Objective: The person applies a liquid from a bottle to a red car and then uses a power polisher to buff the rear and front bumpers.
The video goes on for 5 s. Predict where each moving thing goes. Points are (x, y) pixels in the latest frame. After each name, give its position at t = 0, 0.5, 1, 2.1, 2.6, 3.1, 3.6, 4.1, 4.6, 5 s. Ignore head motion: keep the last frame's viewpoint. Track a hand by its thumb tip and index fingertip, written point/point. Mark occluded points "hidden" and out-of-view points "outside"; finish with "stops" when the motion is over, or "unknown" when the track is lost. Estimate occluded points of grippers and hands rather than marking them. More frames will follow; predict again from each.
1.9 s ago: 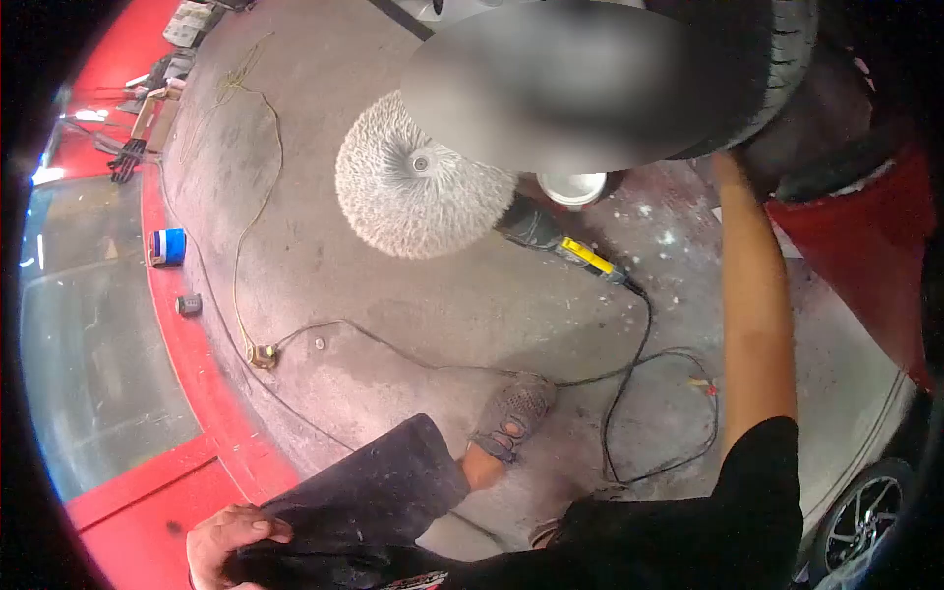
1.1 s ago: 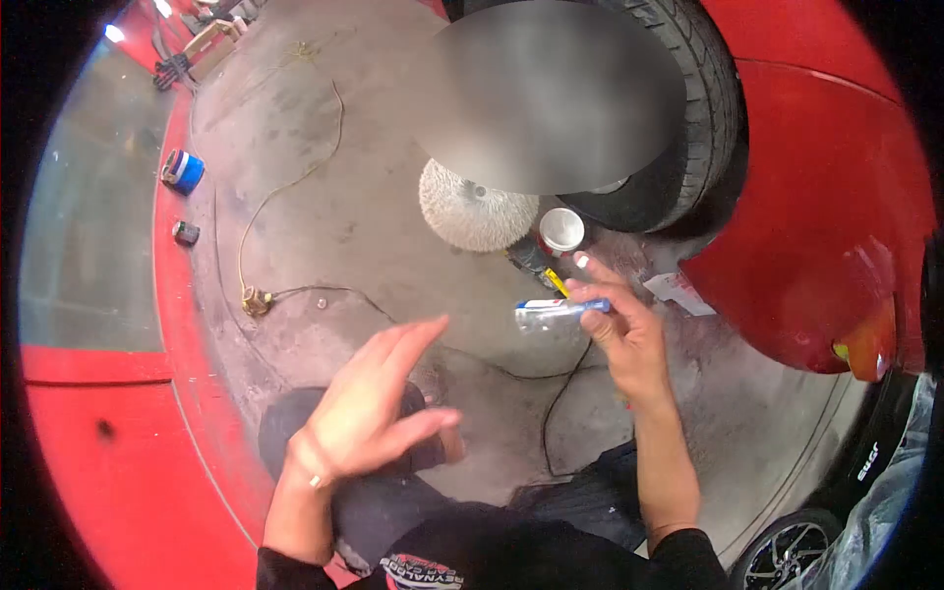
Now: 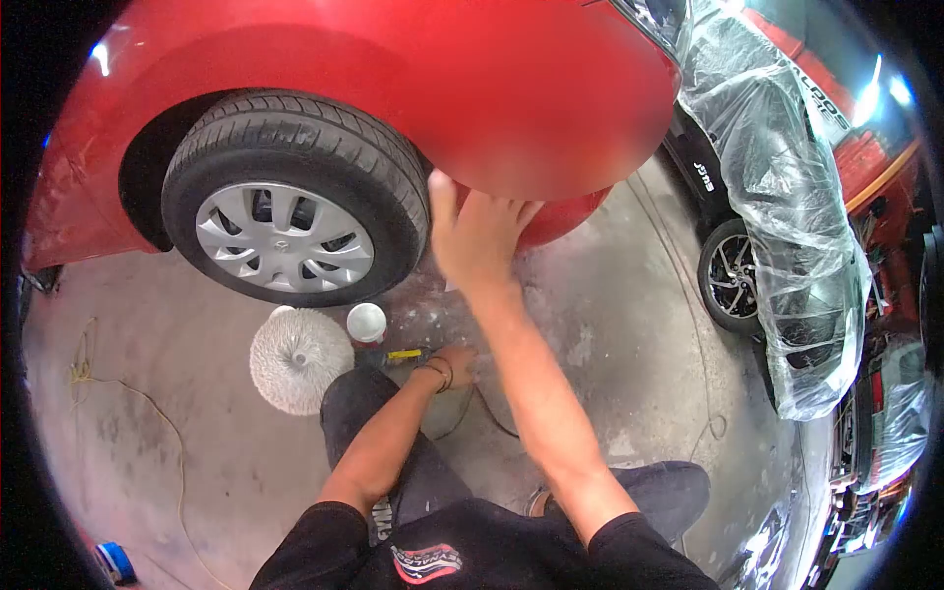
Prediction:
small clear spray bottle with blue top: (489, 344) (523, 323) (564, 331) (727, 186) (710, 154) outside (480, 26) (645, 181) (607, 181) (630, 247)
left hand: (479, 376)/(476, 354) (526, 345)/(516, 325) (559, 375)/(555, 337) (502, 389)/(502, 376) (497, 391)/(501, 377) (484, 394)/(486, 383) (481, 402)/(479, 390) (480, 401)/(477, 392) (502, 413)/(494, 409) (495, 416)/(492, 408)
right hand: (421, 178)/(501, 134) (528, 322)/(545, 304) (581, 327)/(575, 283) (716, 173)/(732, 169) (698, 149)/(723, 130) outside (413, 28)/outside (605, 176)/(633, 141) (587, 169)/(605, 149) (606, 236)/(624, 226)

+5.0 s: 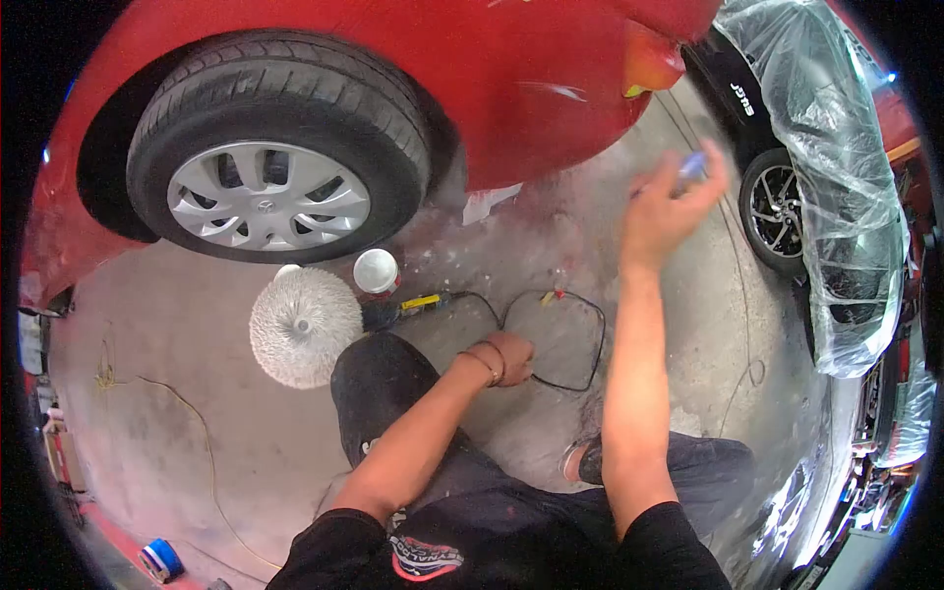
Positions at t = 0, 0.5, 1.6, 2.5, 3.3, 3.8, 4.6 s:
small clear spray bottle with blue top: (686, 173) (635, 187) (643, 185) (555, 213) (417, 251) stops
power polisher with white wool pad: (354, 317) (354, 317) (354, 317) (354, 317) (354, 317) (354, 317) (355, 337)
left hand: (523, 373)/(519, 362) (525, 387)/(524, 368) (510, 396)/(504, 379) (531, 432)/(534, 426) (470, 445)/(467, 437) (508, 419)/(502, 405) (457, 443)/(430, 400)
right hand: (657, 158)/(679, 145) (627, 182)/(640, 166) (640, 179)/(653, 171) (543, 209)/(559, 183) (411, 255)/(413, 233) (346, 359)/(316, 339) (348, 356)/(343, 318)

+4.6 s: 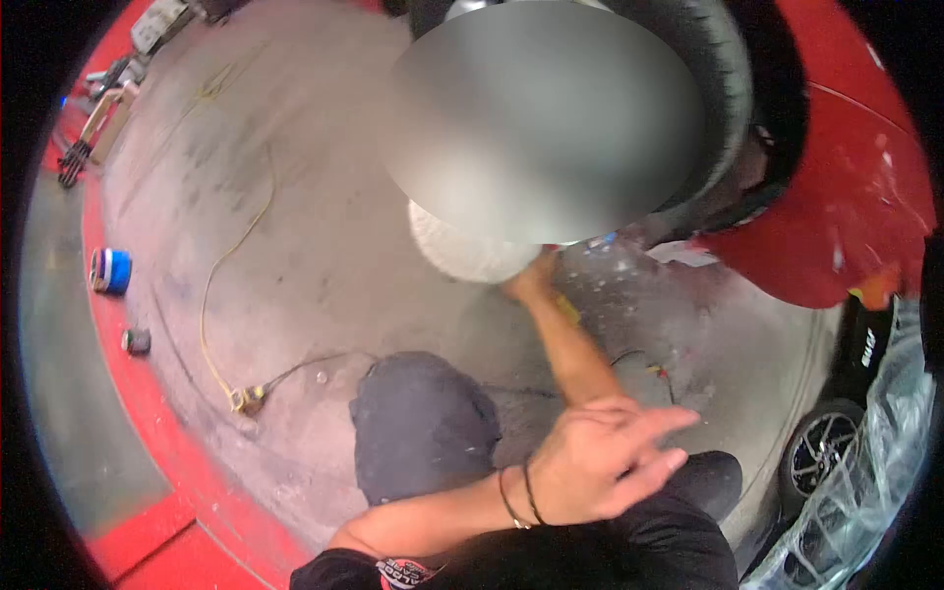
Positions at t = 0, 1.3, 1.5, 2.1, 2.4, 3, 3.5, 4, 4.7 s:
power polisher with white wool pad: (509, 260) (627, 180) (663, 167) (643, 228) (744, 304) (790, 224) (757, 299) (825, 220) (826, 305)
left hand: (670, 461)/(686, 409) (581, 226)/(610, 208) (633, 262)/(657, 219) (609, 288)/(615, 267) (712, 377)/(722, 305) (758, 323)/(758, 285) (725, 369)/(740, 290) (791, 328)/(792, 290) (799, 390)/(806, 344)
right hand: (485, 268)/(508, 234) (616, 359)/(699, 280) (602, 359)/(680, 291) (597, 358)/(646, 322) (625, 332)/(632, 309) (695, 321)/(718, 288) (622, 310)/(634, 297) (694, 302)/(705, 271) (712, 355)/(722, 342)

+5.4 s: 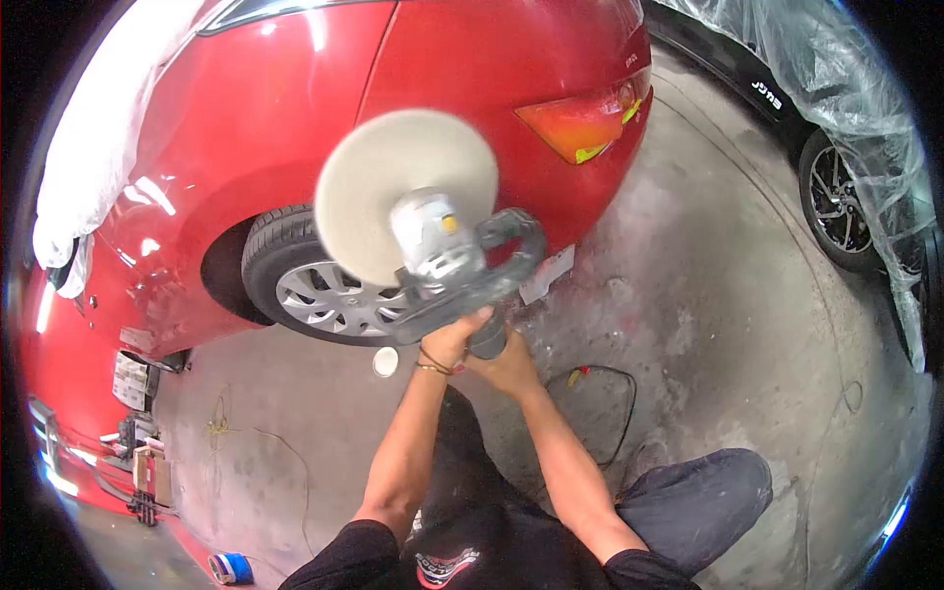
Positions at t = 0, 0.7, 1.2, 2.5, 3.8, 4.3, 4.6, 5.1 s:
power polisher with white wool pad: (440, 255) (482, 278) (394, 275) (558, 262) (476, 255) (560, 176) (603, 123) (481, 146)
left hand: (484, 310)/(483, 285) (480, 351)/(453, 302) (407, 342)/(389, 304) (426, 540)/(440, 531) (488, 334)/(476, 306) (593, 245)/(565, 206) (645, 193)/(594, 164) (549, 198)/(540, 187)
right hand: (465, 360)/(478, 321) (431, 376)/(436, 356) (379, 373)/(388, 352) (518, 365)/(522, 360) (463, 369)/(477, 345) (534, 305)/(545, 293) (561, 282)/(567, 283) (551, 304)/(561, 280)

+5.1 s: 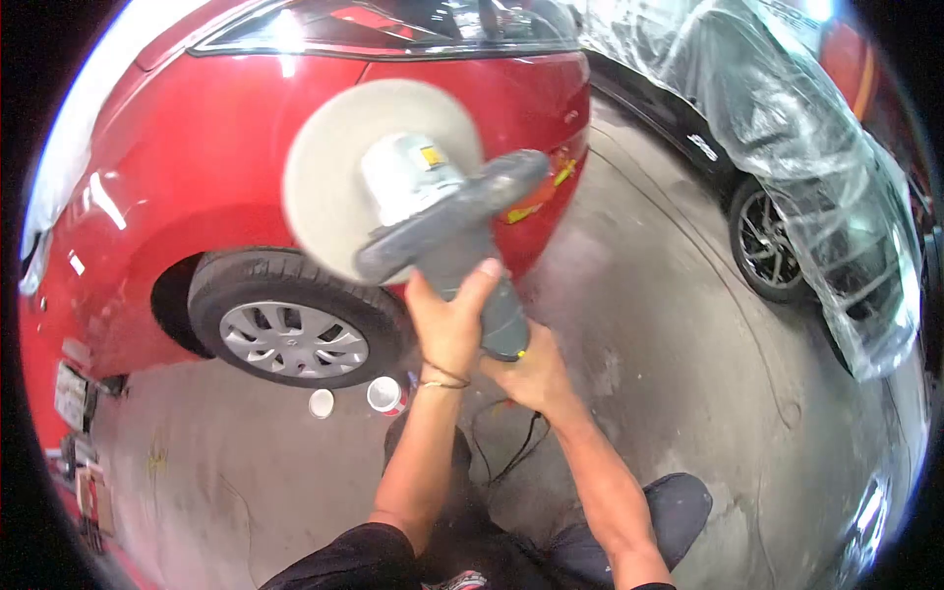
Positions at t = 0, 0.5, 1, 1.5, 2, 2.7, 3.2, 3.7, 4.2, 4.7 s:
power polisher with white wool pad: (425, 211) (552, 191) (331, 190) (146, 201) (387, 183) (246, 149) (223, 198) (449, 223) (210, 286) (386, 312)
left hand: (481, 262)/(474, 251) (574, 260)/(526, 227) (347, 260)/(348, 223) (141, 223)/(183, 199) (375, 275)/(361, 224) outside (237, 240)/(245, 226) (443, 314)/(409, 254) (235, 328)/(245, 304) (407, 390)/(376, 348)
right hand: (481, 354)/(490, 333) (489, 321)/(494, 299) (352, 347)/(356, 344) (211, 303)/(234, 263) (375, 323)/(386, 316) (265, 296)/(274, 281) (289, 322)/(307, 288) (402, 347)/(419, 331) (281, 371)/(292, 341) (367, 400)/(384, 375)

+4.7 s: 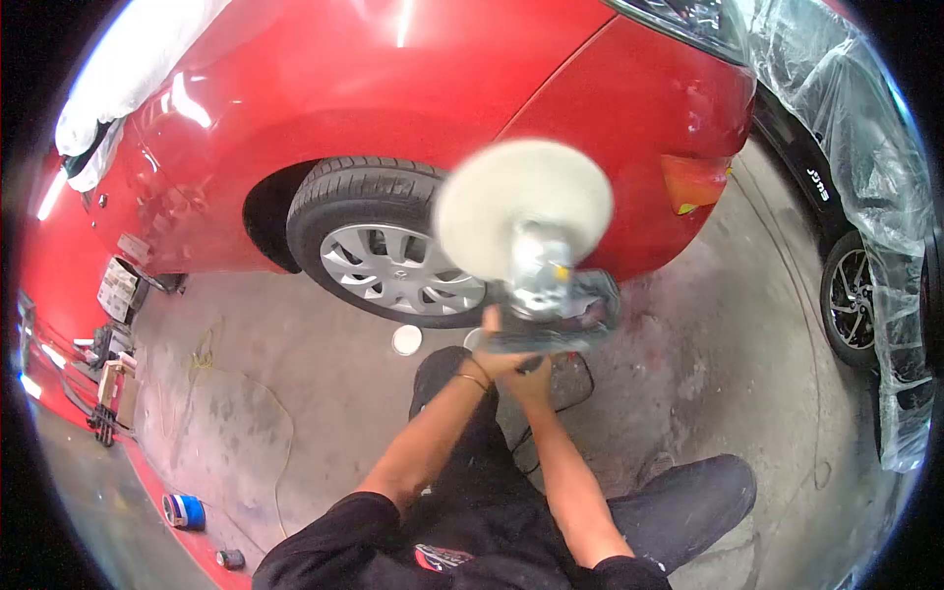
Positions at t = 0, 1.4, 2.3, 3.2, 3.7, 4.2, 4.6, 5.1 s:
power polisher with white wool pad: (534, 268) (631, 271) (628, 246) (441, 110) (575, 171) (428, 48) (339, 95) (422, 119)
left hand: (537, 353)/(511, 302) (677, 332)/(675, 315) (676, 324)/(671, 303) (507, 172)/(497, 151) (608, 240)/(594, 210) (478, 92)/(474, 85) (364, 117)/(403, 107) (476, 156)/(492, 136)
right hand: (493, 355)/(515, 332) (625, 380)/(636, 366) (623, 360)/(633, 349) (477, 289)/(503, 255) (536, 311)/(553, 300) (472, 242)/(491, 219) (452, 233)/(478, 204) (525, 263)/(548, 231)

